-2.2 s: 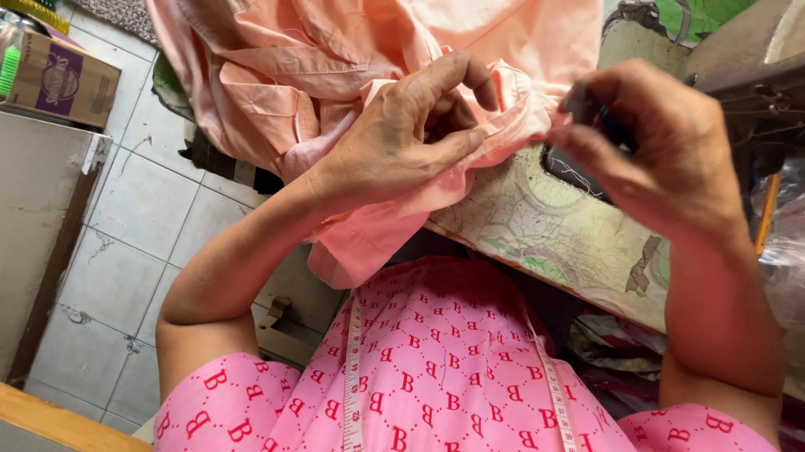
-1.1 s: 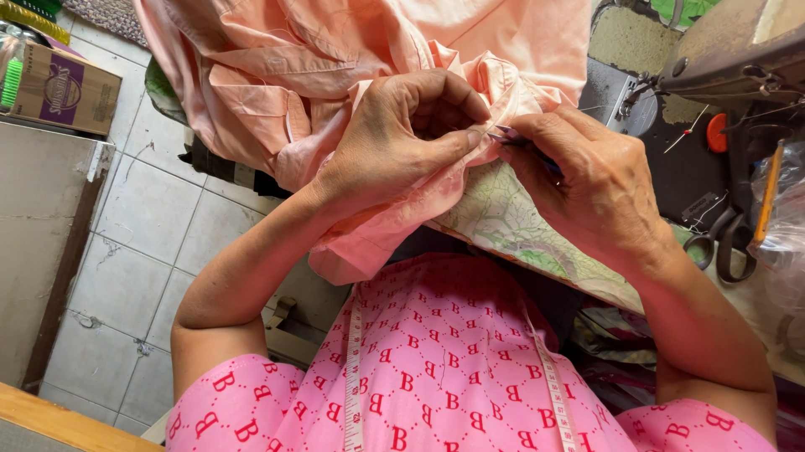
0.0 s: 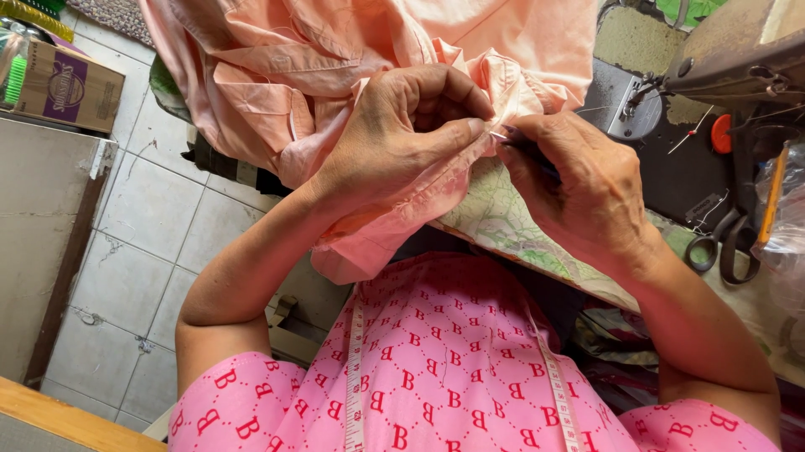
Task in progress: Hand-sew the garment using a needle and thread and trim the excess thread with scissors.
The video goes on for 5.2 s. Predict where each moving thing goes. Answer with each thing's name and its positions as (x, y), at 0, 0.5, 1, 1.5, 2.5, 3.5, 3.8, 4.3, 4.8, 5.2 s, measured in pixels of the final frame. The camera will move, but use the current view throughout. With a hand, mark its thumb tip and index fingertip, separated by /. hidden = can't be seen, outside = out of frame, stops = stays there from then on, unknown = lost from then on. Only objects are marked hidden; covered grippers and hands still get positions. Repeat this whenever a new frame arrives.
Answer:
peach button-up shirt: (371, 82) (367, 84) (366, 84) (368, 94) (368, 96) (357, 113) (352, 123) (349, 122) (369, 115) (363, 117)
blue thread snips: (536, 153) (532, 154) (535, 171) (533, 145) hidden (633, 168) stops
left hand: (482, 125)/(489, 119) (481, 127)/(487, 120) (484, 131)/(484, 123) (496, 147)/(490, 133) (477, 173)/(473, 165) (382, 224)/(353, 233) (393, 217)/(378, 223) (380, 228)/(383, 240) (389, 229)/(373, 240) (370, 240)/(353, 243)
right hand: (505, 147)/(510, 133) (505, 149)/(508, 130) (502, 159)/(512, 154) (500, 150)/(525, 140) (542, 128)/(542, 136) (505, 103)/(515, 103) (473, 137)/(479, 105) (447, 230)/(469, 208) (498, 154)/(516, 136) (515, 130)/(525, 112)

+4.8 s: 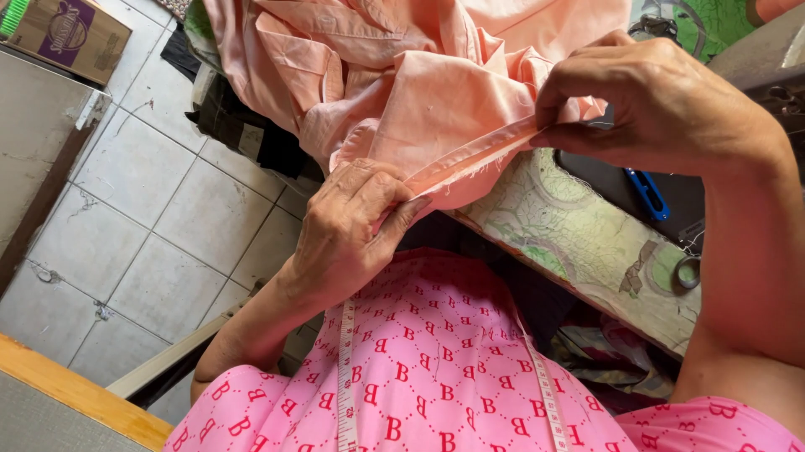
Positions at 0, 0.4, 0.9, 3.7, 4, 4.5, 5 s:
peach button-up shirt: (421, 82) (412, 85) (411, 94) outside outside outside outside
left hand: (422, 196)/(404, 204) (400, 205)/(383, 205) (368, 195)/(361, 190) unknown
right hand: (534, 142)/(554, 126) (549, 124)/(561, 108) (558, 116)/(567, 106) outside (680, 27)/outside (618, 50)/(635, 19) (628, 57)/(663, 32)

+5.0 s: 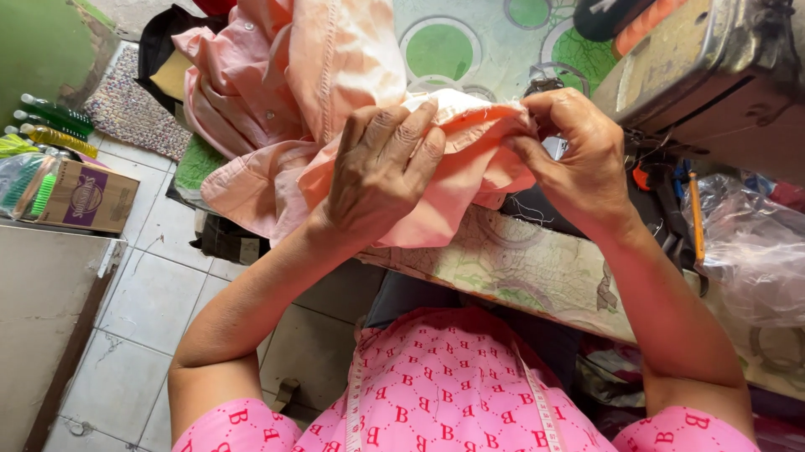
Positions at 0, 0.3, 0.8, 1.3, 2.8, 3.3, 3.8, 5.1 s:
peach button-up shirt: (346, 113) (371, 144) (394, 156) (363, 178) (367, 186) (377, 167) (370, 165) (363, 171)
left hand: (435, 134)/(433, 134) (434, 110)/(432, 103) (417, 127)/(396, 114) (429, 160)/(408, 155) (460, 164)/(453, 140) (416, 177)/(403, 172) (379, 217)/(356, 211) (402, 189)/(383, 187)
right hand: (505, 133)/(519, 112) (527, 130)/(522, 119) (543, 129)/(530, 100) (484, 147)/(485, 127) (484, 157)/(490, 143) (510, 141)/(518, 127) (522, 123)/(532, 112) (543, 142)/(549, 144)

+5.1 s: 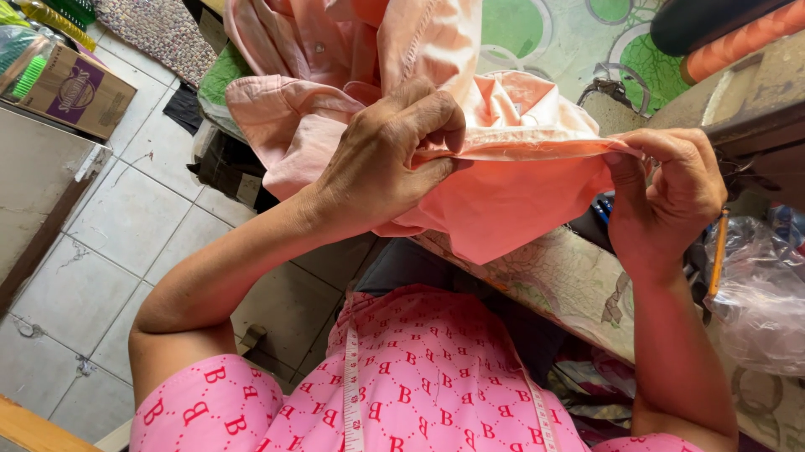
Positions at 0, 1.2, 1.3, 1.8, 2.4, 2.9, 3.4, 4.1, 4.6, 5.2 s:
peach button-up shirt: (421, 126) (424, 129) (422, 129) (425, 123) (432, 114) (446, 106) (444, 103) (426, 132) (425, 130) (416, 143)
left hand: (461, 154)/(448, 145) (449, 146)/(445, 141) (448, 150)/(446, 142) (523, 160)/(518, 155) (548, 162)/(550, 156) (562, 173)/(568, 153) (558, 162)/(552, 163) (447, 166)/(445, 155) (439, 158)/(430, 148) (419, 196)/(421, 190)
right hand: (617, 140)/(622, 143) (562, 171)/(562, 165) (562, 170)/(561, 164) (567, 169)/(569, 163) (565, 170)/(565, 162) (571, 169)/(569, 154) (575, 185)/(579, 169) (568, 155)/(580, 148) (601, 178)/(604, 178) (600, 217)/(598, 215)

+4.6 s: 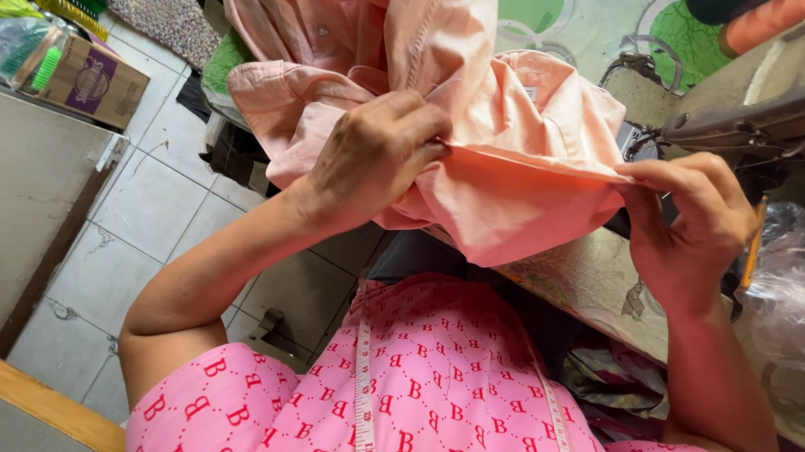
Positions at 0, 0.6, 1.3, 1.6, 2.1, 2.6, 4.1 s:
peach button-up shirt: (434, 119) (424, 134) (419, 138) (419, 137) (424, 137) (431, 139) (420, 139)
left hand: (449, 148)/(439, 139) (426, 192)/(429, 185) (411, 194)/(420, 184) (411, 193)/(418, 179) (414, 197)/(414, 201) (430, 160)/(439, 152) (408, 153)/(403, 142)
right hand: (625, 168)/(629, 168) (623, 211)/(621, 208) (627, 219)/(618, 221) (629, 230)/(625, 226) (618, 228)/(611, 235) (662, 221)/(661, 220) (638, 221)/(629, 217)

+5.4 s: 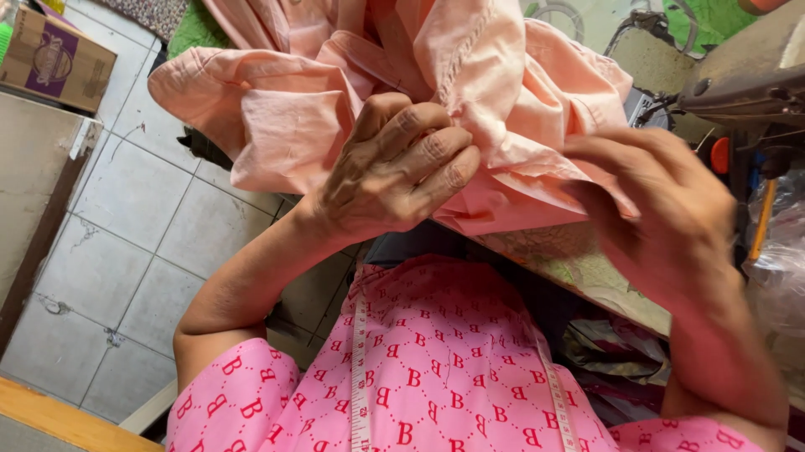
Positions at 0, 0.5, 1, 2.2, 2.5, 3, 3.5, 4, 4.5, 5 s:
peach button-up shirt: (409, 100) (413, 97) (424, 95) (447, 96) (446, 98) (446, 100) (445, 98) (450, 96) (445, 87) (443, 97)
left hand: (459, 150)/(471, 147) (457, 147)/(462, 155) (472, 161)/(475, 162) (493, 170)/(502, 153) (491, 173)/(493, 182) (499, 158)/(496, 182) (494, 163)/(488, 182) (504, 158)/(508, 170) (529, 136)/(524, 127) (532, 139)/(511, 146)
right hand: (566, 175)/(567, 148) (491, 144)/(510, 127) (505, 129)/(511, 128) (576, 204)/(560, 199) (577, 202)/(559, 197) (577, 200)/(553, 209) (585, 199)/(561, 198) (597, 198)/(568, 191) (585, 163)/(595, 157) (582, 178)/(575, 166)

